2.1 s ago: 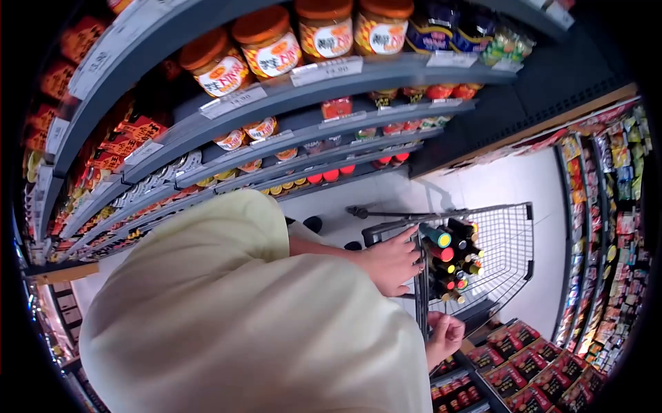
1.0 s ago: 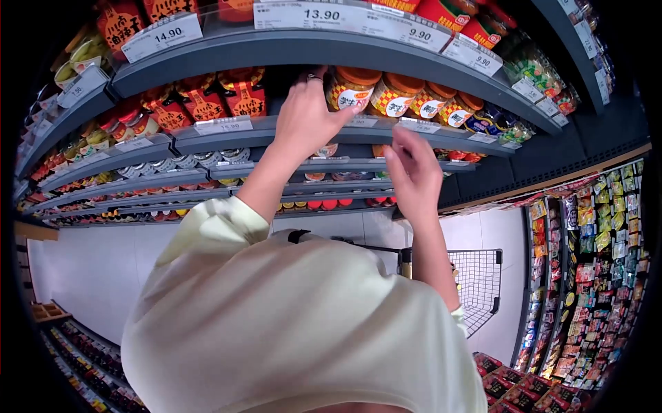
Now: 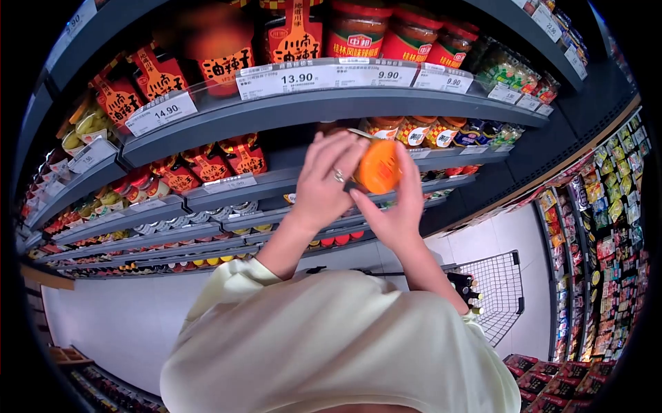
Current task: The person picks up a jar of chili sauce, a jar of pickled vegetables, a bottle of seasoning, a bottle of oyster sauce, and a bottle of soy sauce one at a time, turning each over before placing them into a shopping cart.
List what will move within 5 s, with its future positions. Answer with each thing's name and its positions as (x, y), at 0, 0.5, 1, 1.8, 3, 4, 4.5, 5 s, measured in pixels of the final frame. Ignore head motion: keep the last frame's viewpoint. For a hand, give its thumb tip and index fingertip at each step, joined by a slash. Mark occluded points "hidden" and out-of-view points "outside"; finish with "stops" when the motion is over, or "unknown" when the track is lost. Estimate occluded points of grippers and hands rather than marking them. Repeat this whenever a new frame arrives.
orange-lidded jar of pickled vegetables: (372, 165) (437, 243) (455, 259) (451, 263) stops
left hand: (358, 178)/(366, 144) (425, 271)/(446, 221) (442, 265)/(443, 239) (433, 254)/(441, 261) (431, 248)/(441, 268) (432, 291)/(452, 254) stops
right hand: (355, 194)/(397, 145) (441, 246)/(463, 226) (483, 255)/(478, 246) (491, 262)/(479, 247) (487, 267)/(478, 252) stops

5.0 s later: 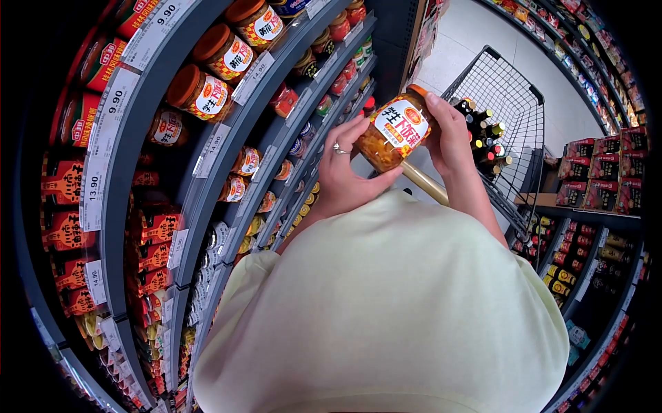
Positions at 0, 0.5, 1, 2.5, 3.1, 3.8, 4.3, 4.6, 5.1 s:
orange-lidded jar of pickled vegetables: (397, 129) (394, 129) (393, 130) (406, 136) (456, 140) (522, 112) (494, 109) (483, 113) (481, 114)
left hand: (396, 172)/(368, 122) (395, 172)/(362, 120) (395, 174)/(361, 122) (387, 150)/(386, 127) (439, 118)/(438, 108) (439, 169)/(441, 138) (433, 174)/(431, 144) (435, 173)/(426, 149) (439, 170)/(429, 149)
right hand: (427, 95)/(410, 93) (432, 94)/(407, 96) (432, 95)/(406, 95) (452, 87)/(412, 95) (485, 149)/(482, 119) (528, 110)/(531, 118) (488, 111)/(497, 106) (479, 119)/(489, 110) (478, 120)/(488, 112)

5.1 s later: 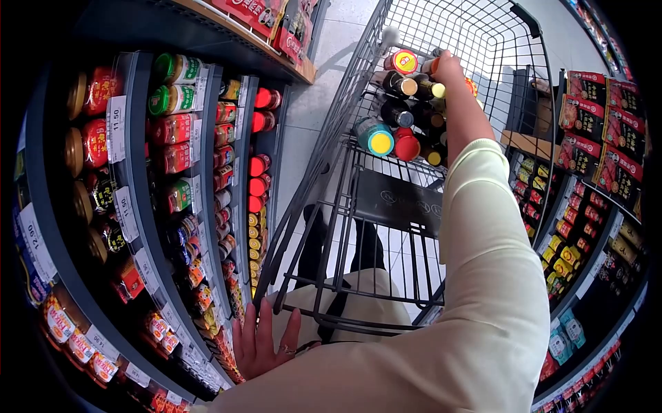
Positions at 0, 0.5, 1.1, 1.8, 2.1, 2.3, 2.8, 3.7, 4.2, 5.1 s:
wire shopping cart: (419, 124) (438, 126) (462, 123) (479, 90) (489, 79) (495, 68) (509, 42) outside outside hidden
orange-lidded jar of pickled vegetables: (432, 65) outside stops
left hand: (320, 344)/(298, 313) (330, 354)/(307, 325) (346, 380)/(342, 363) (366, 378)/(384, 330) (400, 362)/(408, 276) (443, 322)/(445, 229) (427, 197)/(427, 132) outside unknown
right hand: (430, 77)/(444, 57) (516, 113)/(516, 95) (498, 363)/(504, 352) (532, 332)/(534, 316) (535, 330)/(538, 318) (528, 327)/(545, 310) (573, 273)/(577, 263) (622, 172)/(623, 169) (631, 119)/(630, 113) unknown

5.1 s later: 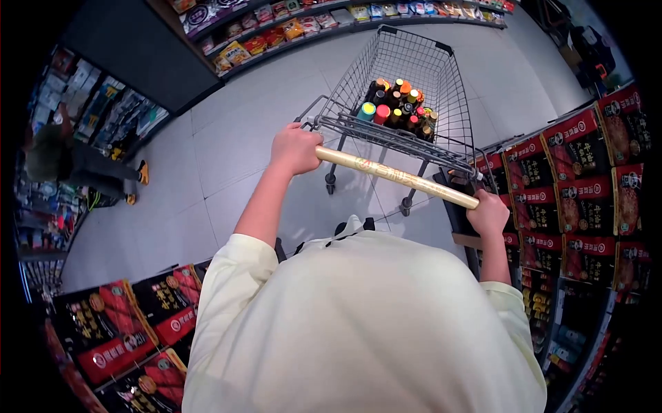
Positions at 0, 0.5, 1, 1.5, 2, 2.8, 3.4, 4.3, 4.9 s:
wire shopping cart: (401, 100) (408, 58) (420, 33) (418, 25) (391, 17) (337, 27) (326, 36) (334, 52) (370, 107)
left hand: (314, 153)/(317, 152) (323, 90)/(324, 89) (334, 48)/(334, 48) (335, 33)/(337, 32) (312, 27)/(314, 25) (273, 34)/(276, 31) (274, 25)/(275, 24) (313, 23)/(317, 23) (353, 46)/(355, 46)
right hand: (475, 206)/(477, 202) (467, 159)/(473, 155) (457, 123)/(463, 119) (444, 108)/(449, 106) (404, 102)/(407, 100) (308, 124)/(308, 123) (244, 117)/(238, 117) (234, 107)/(227, 108) (248, 140)/(243, 140)

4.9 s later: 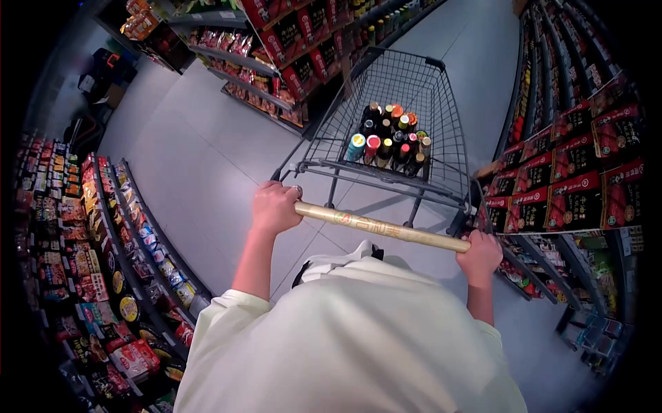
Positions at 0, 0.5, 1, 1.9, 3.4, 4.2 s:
wire shopping cart: (393, 126) (424, 77) (422, 33) (440, 1) outside outside
dark bottle with gold cap: (415, 163) (415, 163) (415, 163) (415, 163) (415, 163) (467, 36)
left hand: (296, 204)/(296, 200) (336, 136)/(335, 133) (363, 80)/(362, 77) (387, 17)/(385, 14) outside outside
right hand: (466, 240)/(471, 243) (487, 184)/(492, 184) (496, 132)/(499, 128) (486, 67)/(488, 65) (471, 16)/(475, 18) (461, 37)/(463, 37)

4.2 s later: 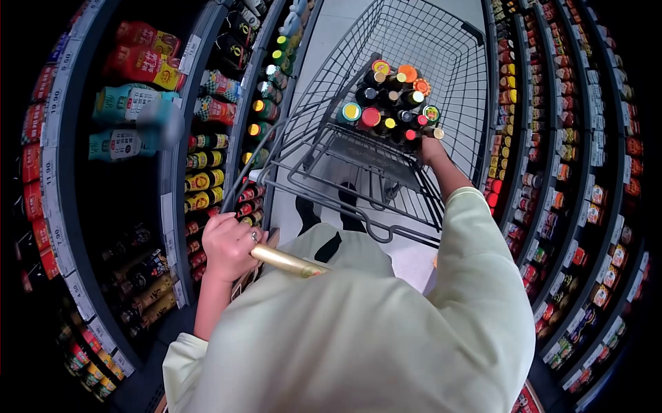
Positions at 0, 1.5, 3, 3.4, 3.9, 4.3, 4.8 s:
wire shopping cart: (398, 98) (162, 284) stops
dark bottle with gold cap: (430, 139) (271, 133) (148, 209) (151, 223) (152, 228) (147, 243) (142, 247)
left hand: (260, 234)/(255, 238) (168, 298)/(158, 256) (153, 260)/(154, 251) (155, 259)/(160, 252) (153, 258)/(162, 251) (156, 256)/(161, 251) (168, 253)/(165, 242)
right hand: (417, 151)/(421, 141) (153, 195)/(159, 135) (119, 264)/(109, 249) (123, 265)/(118, 252) (126, 261)/(122, 252) (127, 262)/(119, 247) (153, 273)/(152, 263)

